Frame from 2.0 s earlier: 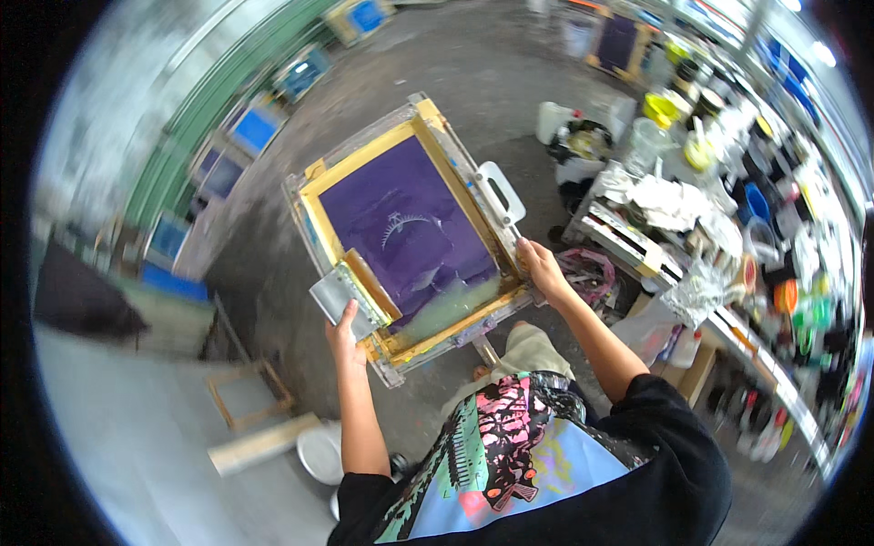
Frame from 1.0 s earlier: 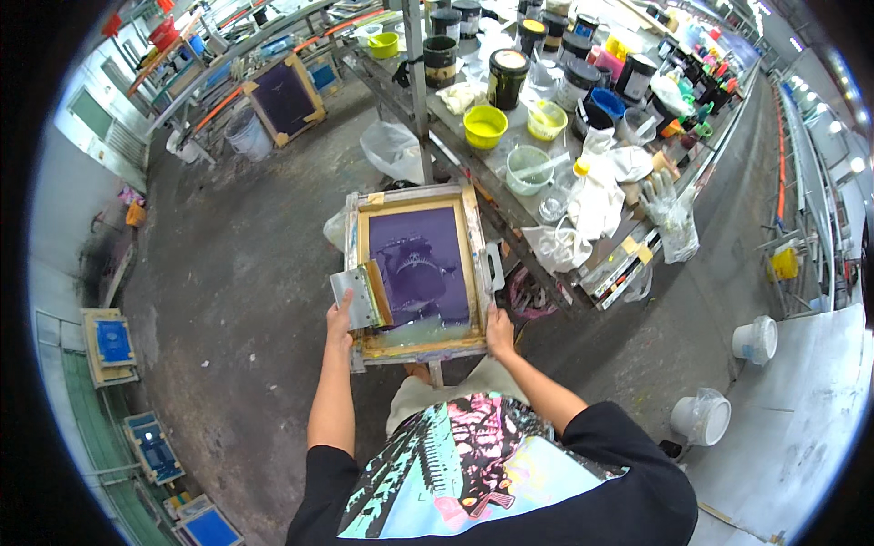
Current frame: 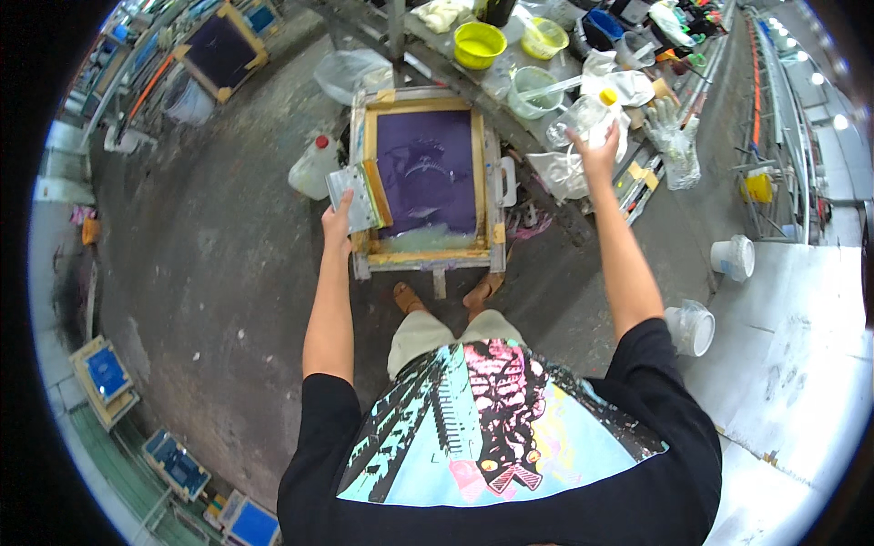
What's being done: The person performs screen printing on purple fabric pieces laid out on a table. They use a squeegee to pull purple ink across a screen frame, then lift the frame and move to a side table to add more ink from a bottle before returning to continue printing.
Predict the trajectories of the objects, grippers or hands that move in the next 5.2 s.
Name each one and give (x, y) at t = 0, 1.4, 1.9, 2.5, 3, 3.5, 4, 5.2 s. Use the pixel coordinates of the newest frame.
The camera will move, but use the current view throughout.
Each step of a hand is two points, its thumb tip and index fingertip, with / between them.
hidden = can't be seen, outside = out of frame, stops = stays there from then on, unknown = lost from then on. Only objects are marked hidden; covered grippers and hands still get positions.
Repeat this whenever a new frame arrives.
metal-handled squeegee: (358, 198) (373, 225) (354, 216) (454, 210) (398, 220) (440, 239) (440, 195) (366, 208)
clear plastic bottle with yellow cap: (579, 120) (496, 229) (498, 229) (528, 225) (539, 226) (545, 226) (545, 234) (505, 225)
left hand: (351, 197)/(351, 199) (376, 231)/(368, 227) (369, 230)/(357, 228) (451, 219)/(439, 220) (398, 238)/(392, 225) (409, 244)/(423, 230) (445, 213)/(435, 212) (372, 223)/(360, 223)
right hand: (564, 137)/(608, 126) (496, 233)/(494, 228) (497, 231)/(495, 226) (532, 244)/(538, 210) (537, 244)/(554, 211) (542, 242)/(561, 208) (543, 255)/(559, 216) (509, 239)/(506, 220)

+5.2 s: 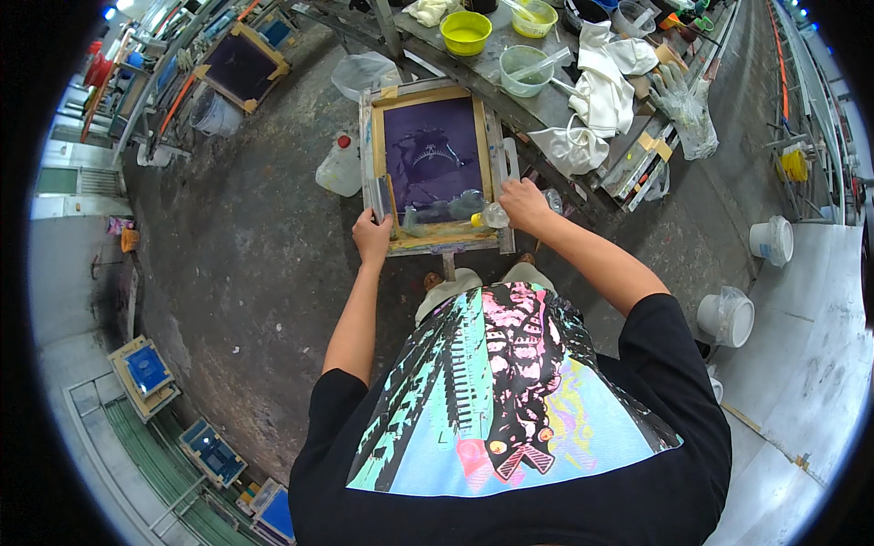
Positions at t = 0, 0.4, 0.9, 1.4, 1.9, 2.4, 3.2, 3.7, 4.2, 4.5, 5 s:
metal-handled squeegee: (384, 202) (438, 192) (415, 195) (463, 204) (397, 203) (455, 200) (439, 189) (376, 195) (407, 193) (441, 190) (404, 198)
clear plastic bottle with yellow cap: (513, 210) (525, 208) (550, 211) (541, 221) (571, 235) (567, 224) (515, 214) (503, 205) (514, 204) (522, 198) (549, 222)
left hand: (389, 214)/(379, 215) (441, 206)/(432, 206) (421, 209)/(414, 210) (446, 226)/(451, 207) (399, 222)/(393, 215) (454, 213)/(450, 212) (438, 202)/(429, 202) (377, 209)/(366, 206) (414, 206)/(400, 204) (440, 200)/(426, 202) (410, 210)/(396, 208)
right hand: (514, 223)/(511, 206) (528, 226)/(528, 194) (545, 231)/(561, 197) (534, 237)/(552, 203) (560, 251)/(579, 220) (556, 240)/(576, 207) (519, 231)/(518, 199) (494, 205)/(493, 202) (516, 220)/(514, 189) (528, 217)/(535, 183) (542, 238)/(559, 204)

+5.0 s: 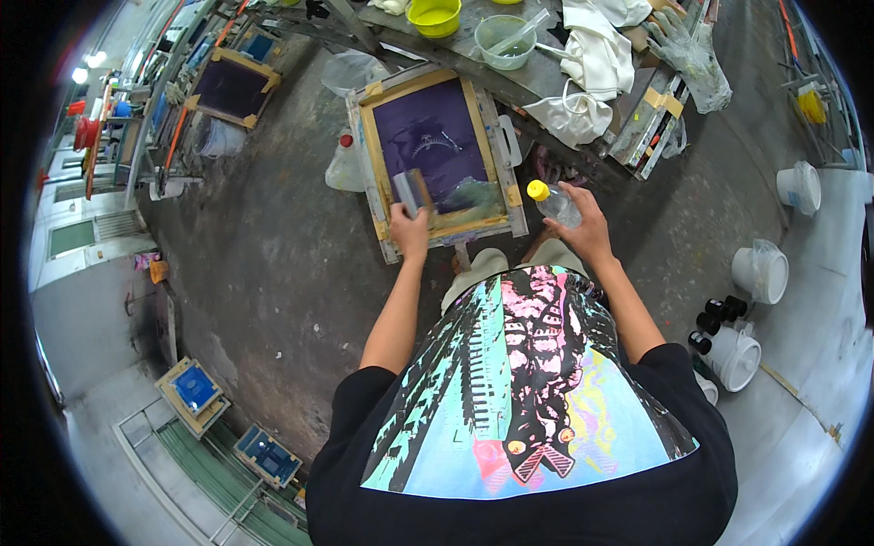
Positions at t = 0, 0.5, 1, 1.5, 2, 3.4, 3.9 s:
metal-handled squeegee: (412, 195) (438, 196) (476, 196) (411, 201) (468, 184) (418, 191) (416, 178)
clear plastic bottle with yellow cap: (556, 205) (576, 217) (571, 219) (587, 225) (553, 205) (572, 219) (526, 199)
left hand: (420, 207)/(406, 206) (432, 215)/(428, 198) (453, 192)/(473, 185) (402, 216)/(397, 205) (466, 194)/(459, 194) (430, 202)/(422, 204) (425, 191)/(417, 195)
right hand: (551, 222)/(564, 185) (567, 233)/(583, 196) (562, 235)/(578, 197) (575, 238)/(594, 203) (547, 222)/(558, 180) (564, 237)/(577, 198) (534, 220)/(527, 182)

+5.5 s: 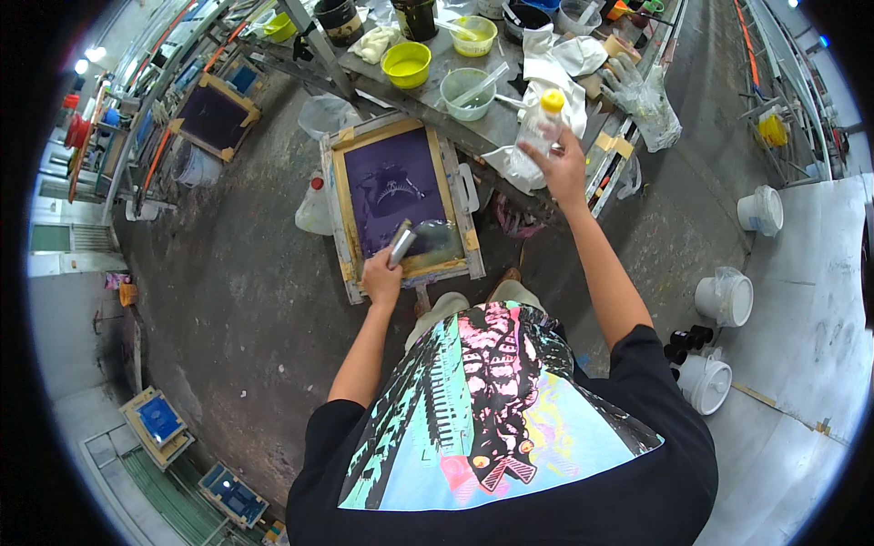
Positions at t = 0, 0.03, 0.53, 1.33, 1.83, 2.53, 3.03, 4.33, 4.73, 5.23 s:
screen printing frame with purple mesh: (399, 201) (399, 201) (399, 201) (399, 201) (399, 201) (319, 234) (196, 254) (206, 13) outside outside
metal-handled squeegee: (400, 243) (407, 246) (382, 255) (403, 231) (394, 222) (264, 296) (181, 310) (177, 40) outside outside
clear plastic bottle with yellow cap: (541, 126) (542, 115) (516, 103) (509, 102) (509, 102) (509, 102) (509, 102) hidden hidden hidden
left hand: (392, 265)/(391, 248) (399, 264)/(399, 246) (369, 267)/(372, 252) (409, 244)/(404, 243) (395, 236)/(391, 236) (254, 293)/(263, 294) (170, 312)/(181, 313) (169, 39)/(176, 41) outside outside
right hand: (521, 146)/(545, 123) (521, 136)/(546, 113) (499, 108)/(531, 90) (552, 356)/(557, 351) (486, 227)/(494, 221) (384, 225)/(390, 220) (226, 227)/(234, 216) (216, 3)/(223, 3) outside outside

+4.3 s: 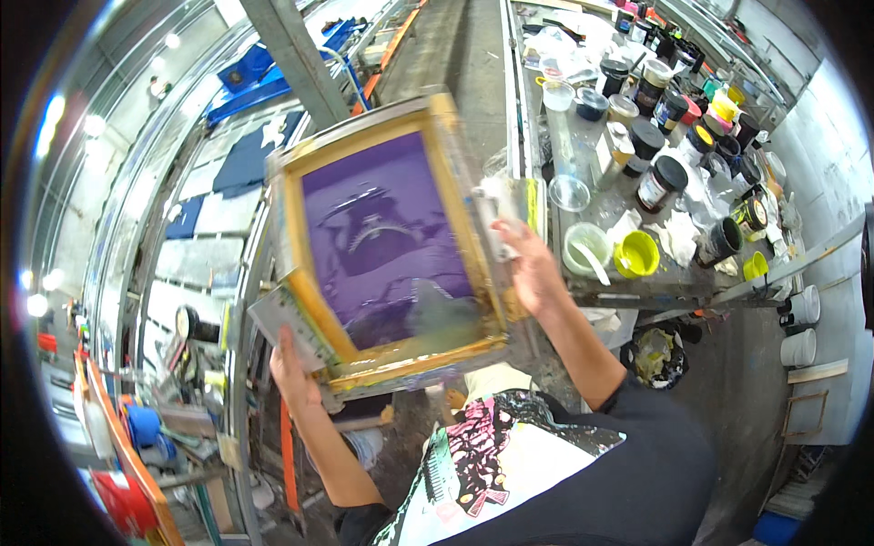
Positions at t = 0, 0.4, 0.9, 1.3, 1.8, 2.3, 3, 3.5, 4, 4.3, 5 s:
screen printing frame with purple mesh: (386, 246) (465, 101) (460, 42) (450, 6) outside outside outside outside outside stops
metal-handled squeegee: (298, 325) (384, 122) (413, 52) (414, 14) outside outside outside outside outside stops
left hand: (278, 330)/(288, 324) (371, 109)/(379, 120) (405, 43)/(409, 53) (408, 8)/(410, 17) outside outside outside outside outside stops
right hand: (502, 226)/(494, 221) (560, 130)/(561, 129) (510, 49)/(514, 50) (490, 11)/(493, 12) outside outside outside outside outside stops

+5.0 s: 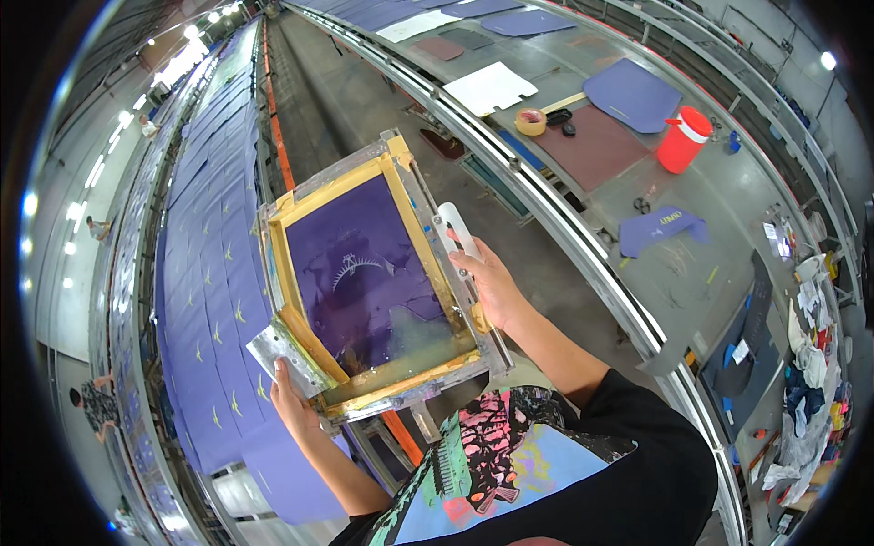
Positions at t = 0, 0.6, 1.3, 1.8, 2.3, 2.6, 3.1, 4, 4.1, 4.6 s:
screen printing frame with purple mesh: (369, 277) (295, 156) (338, 51) (409, 21) (442, 44) (432, 42) (439, 53) (458, 46) (465, 50) (444, 50)
metal-handled squeegee: (295, 356) (247, 236) (288, 80) (374, 24) (413, 41) (405, 41) (417, 49) (423, 50) (428, 50) (410, 57)
left hand: (270, 366)/(278, 359) (230, 236)/(240, 245) (280, 76)/(284, 83) (371, 20)/(375, 26) (411, 34)/(413, 44) (404, 34)/(405, 42) (414, 45)/(420, 46) (414, 53)/(422, 49) (420, 54)/(429, 49) (402, 59)/(411, 55)
right hand: (447, 255)/(444, 235) (328, 117)/(331, 114) (369, 42)/(379, 42) (445, 22)/(456, 24) (476, 55)/(481, 57) (466, 50)/(471, 51) (468, 55)/(471, 57) (503, 54)/(506, 57) (510, 57)/(513, 59) (478, 51)/(480, 52)

